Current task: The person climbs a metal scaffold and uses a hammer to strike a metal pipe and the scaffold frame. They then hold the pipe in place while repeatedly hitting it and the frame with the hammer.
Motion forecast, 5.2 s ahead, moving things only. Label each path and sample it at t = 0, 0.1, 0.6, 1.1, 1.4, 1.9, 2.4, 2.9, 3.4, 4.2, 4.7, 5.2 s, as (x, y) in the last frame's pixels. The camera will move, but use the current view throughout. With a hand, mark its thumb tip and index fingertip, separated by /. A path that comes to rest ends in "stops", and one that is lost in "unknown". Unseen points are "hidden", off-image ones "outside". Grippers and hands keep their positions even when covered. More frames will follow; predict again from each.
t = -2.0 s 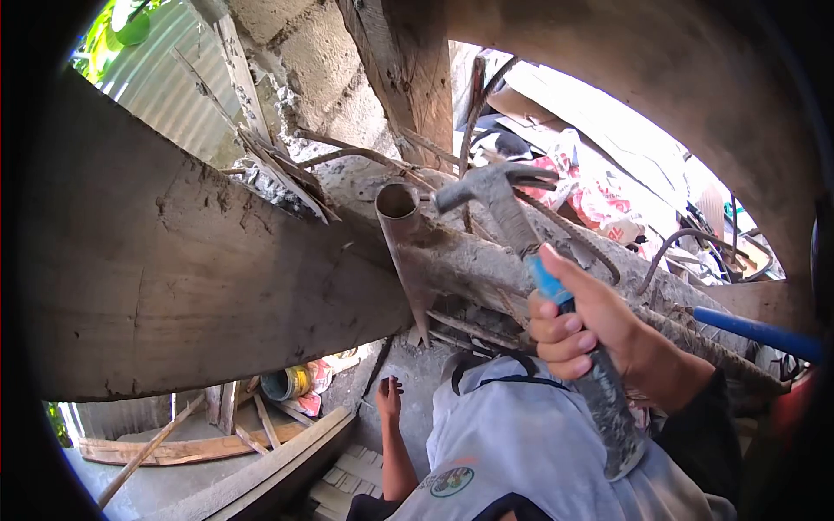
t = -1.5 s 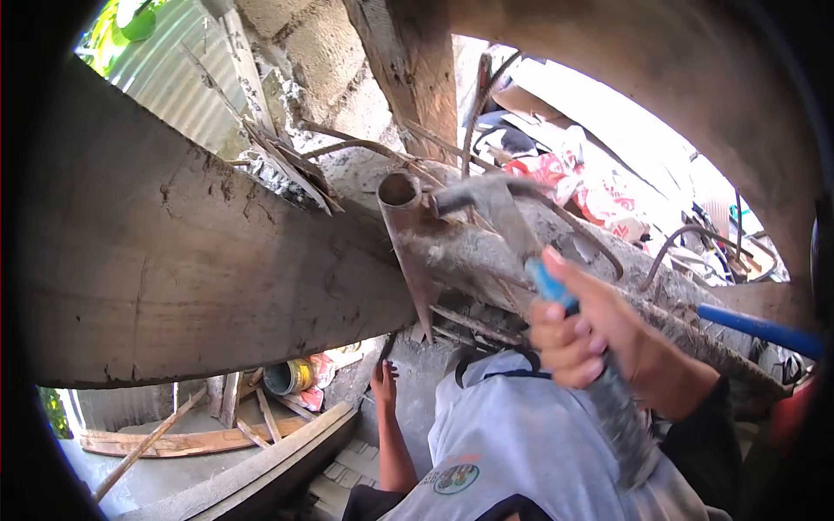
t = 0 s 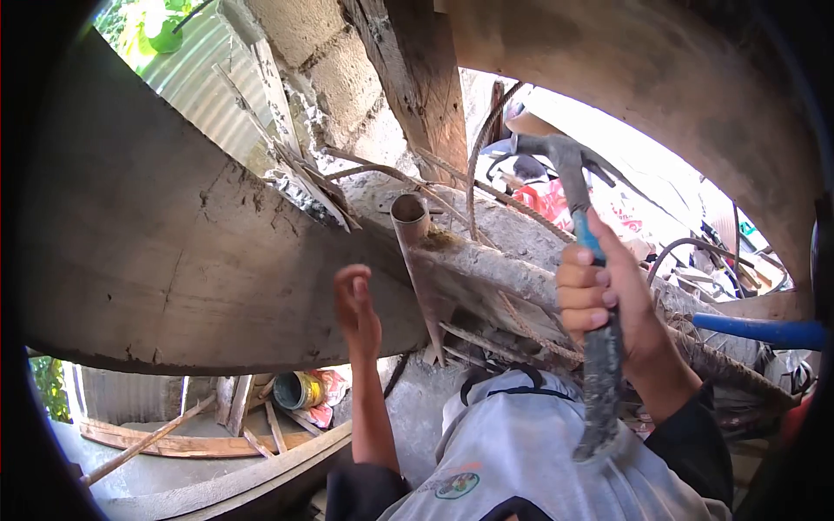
claw hammer with blue and black handle: (588, 241) (547, 271) (589, 246) (602, 237) (540, 277) (531, 283) (674, 301) (607, 362) (557, 312) (568, 401) (649, 438) (660, 441)
left hand: (356, 282)/(363, 274) (335, 245)/(348, 228) (345, 195)/(385, 160) (329, 224)/(366, 169) (325, 235)/(358, 170) (327, 236)/(357, 171) (412, 187)/(431, 200) (404, 185)/(428, 196) (383, 186)/(424, 200) (383, 186)/(418, 191) (385, 184)/(414, 198) (383, 176)/(406, 192)
right hand: (591, 216)/(586, 264) (549, 251)/(545, 305) (591, 228)/(585, 278) (609, 216)/(597, 263) (550, 247)/(549, 307) (541, 258)/(540, 317) (685, 322)/(649, 373) (605, 379)/(597, 387) (547, 330)/(560, 348) (561, 417)/(568, 409) (639, 457)/(617, 458) (654, 458)/(639, 450)

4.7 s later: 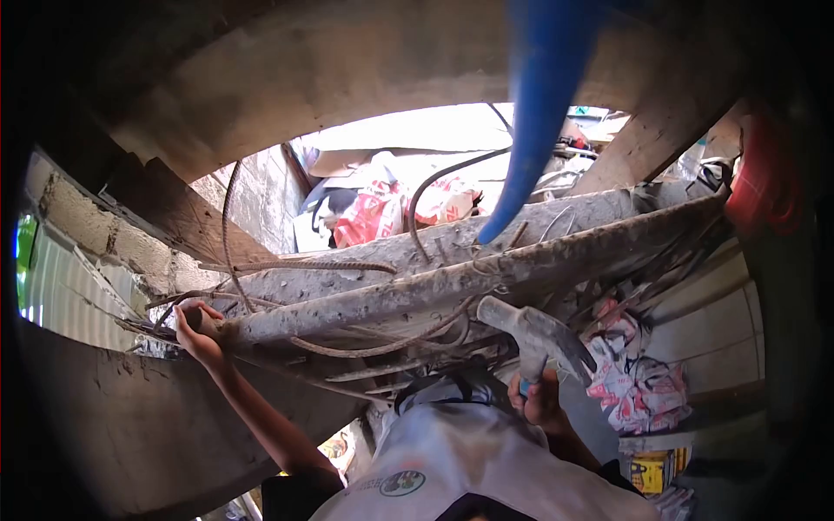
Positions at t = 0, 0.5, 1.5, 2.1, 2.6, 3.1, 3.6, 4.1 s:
claw hammer with blue and black handle: (530, 366) (552, 358) (626, 306) (618, 306) (659, 306) (657, 305) (647, 306) (632, 301)
left hand: (174, 312)/(199, 309) (174, 306)/(196, 307) (172, 309)/(183, 306) (177, 311)/(176, 301) (169, 311)/(186, 310) stops
right hand: (526, 392)/(516, 400) (553, 379)/(538, 379) (637, 313)/(611, 335) (632, 313)/(606, 336) (664, 313)/(636, 330) (665, 311)/(636, 331) (657, 314)/(627, 338) (643, 309)/(616, 335)

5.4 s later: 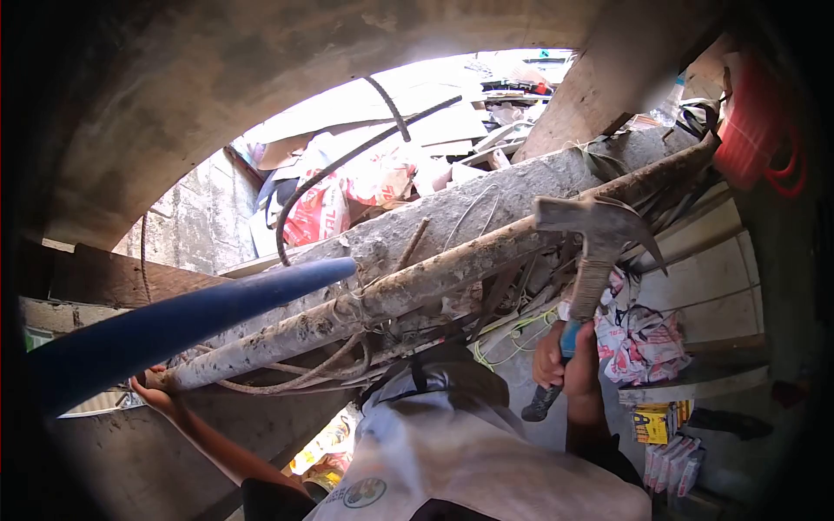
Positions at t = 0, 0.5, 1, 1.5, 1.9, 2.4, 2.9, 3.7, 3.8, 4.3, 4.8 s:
claw hammer with blue and black handle: (579, 313) (606, 304) (592, 310) (563, 313) (526, 343) (422, 352) (414, 352) (433, 401) (401, 387) (394, 393) (376, 376)
left hand: (128, 372)/(145, 366) (127, 372)/(142, 365) (128, 373)/(144, 367) (129, 371)/(143, 365) (131, 368)/(142, 364) (132, 365)/(144, 365) (123, 368)/(125, 368) (247, 340)/(247, 353) (244, 341)/(246, 351) stops
right hand: (590, 325)/(555, 362) (617, 309)/(579, 348) (585, 323)/(559, 358) (568, 330)/(544, 361) (539, 358)/(513, 380) (433, 380)/(447, 390) (414, 376)/(423, 380) (404, 410)/(409, 406) (386, 404)/(395, 401) (377, 417)/(396, 408) (360, 394)/(380, 393)

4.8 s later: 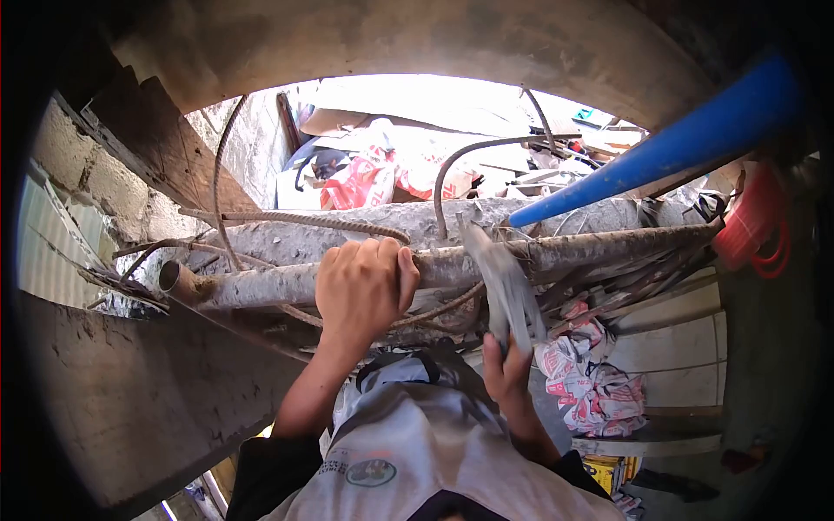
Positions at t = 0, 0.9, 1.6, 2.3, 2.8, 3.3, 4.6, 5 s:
claw hammer with blue and black handle: (500, 326) (492, 349) (472, 342) (470, 334) (467, 327) (459, 319) (443, 360) (378, 324)
left hand: (402, 251)/(389, 265) (400, 251)/(388, 263) (323, 265)/(313, 271) (310, 263)/(310, 268) (314, 261)/(310, 266) (317, 260)/(311, 265) (137, 278)/(149, 255) (148, 272)/(184, 263)
right hand: (485, 340)/(491, 346) (470, 366)/(469, 368) (464, 364)/(466, 367) (463, 354)/(457, 364) (455, 347)/(452, 358) (450, 335)/(455, 358) (438, 372)/(447, 383) (378, 347)/(393, 363)

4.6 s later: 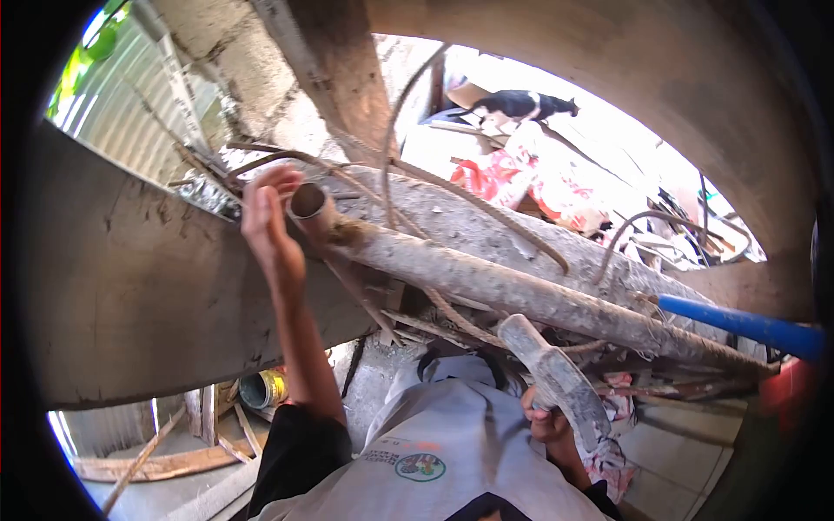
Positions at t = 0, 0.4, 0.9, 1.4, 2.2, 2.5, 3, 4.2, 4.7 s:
claw hammer with blue and black handle: (545, 396) (531, 352) (515, 349) (543, 383) (682, 428) (696, 420) (699, 416) (692, 415) (726, 408)
left hand: (263, 188)/(286, 166) (286, 188)/(330, 194) (288, 191)/(330, 191) (291, 186)/(327, 192) (279, 176)/(293, 176) (271, 175)/(284, 176) (287, 193)/(286, 179) (706, 327)/(702, 317) (712, 353)/(706, 345)
right hand: (539, 407)/(532, 416) (533, 380)/(516, 389) (511, 367)/(498, 393) (542, 406)/(526, 414) (679, 441)/(662, 443) (698, 429)/(674, 437) (701, 425)/(676, 433) (691, 420)/(683, 414) (727, 413)/(708, 419)

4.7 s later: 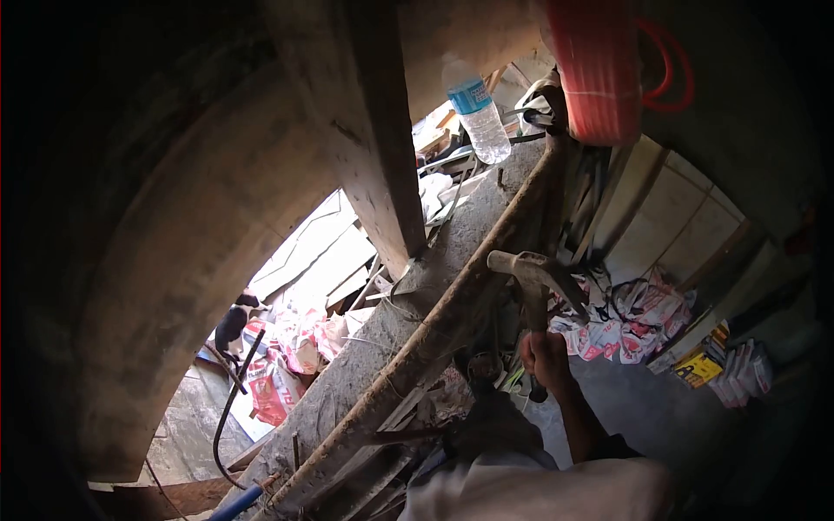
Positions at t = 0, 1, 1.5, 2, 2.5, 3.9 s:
claw hammer with blue and black handle: (536, 319) (532, 293) (548, 293) (517, 296) stops
left hand: (296, 483)/(286, 486) (318, 429)/(319, 449) stops
right hand: (537, 332)/(531, 359) (533, 303)/(541, 329) (550, 310)/(546, 329) (521, 307)/(526, 336) (516, 309)/(516, 331) (514, 315)/(511, 327)

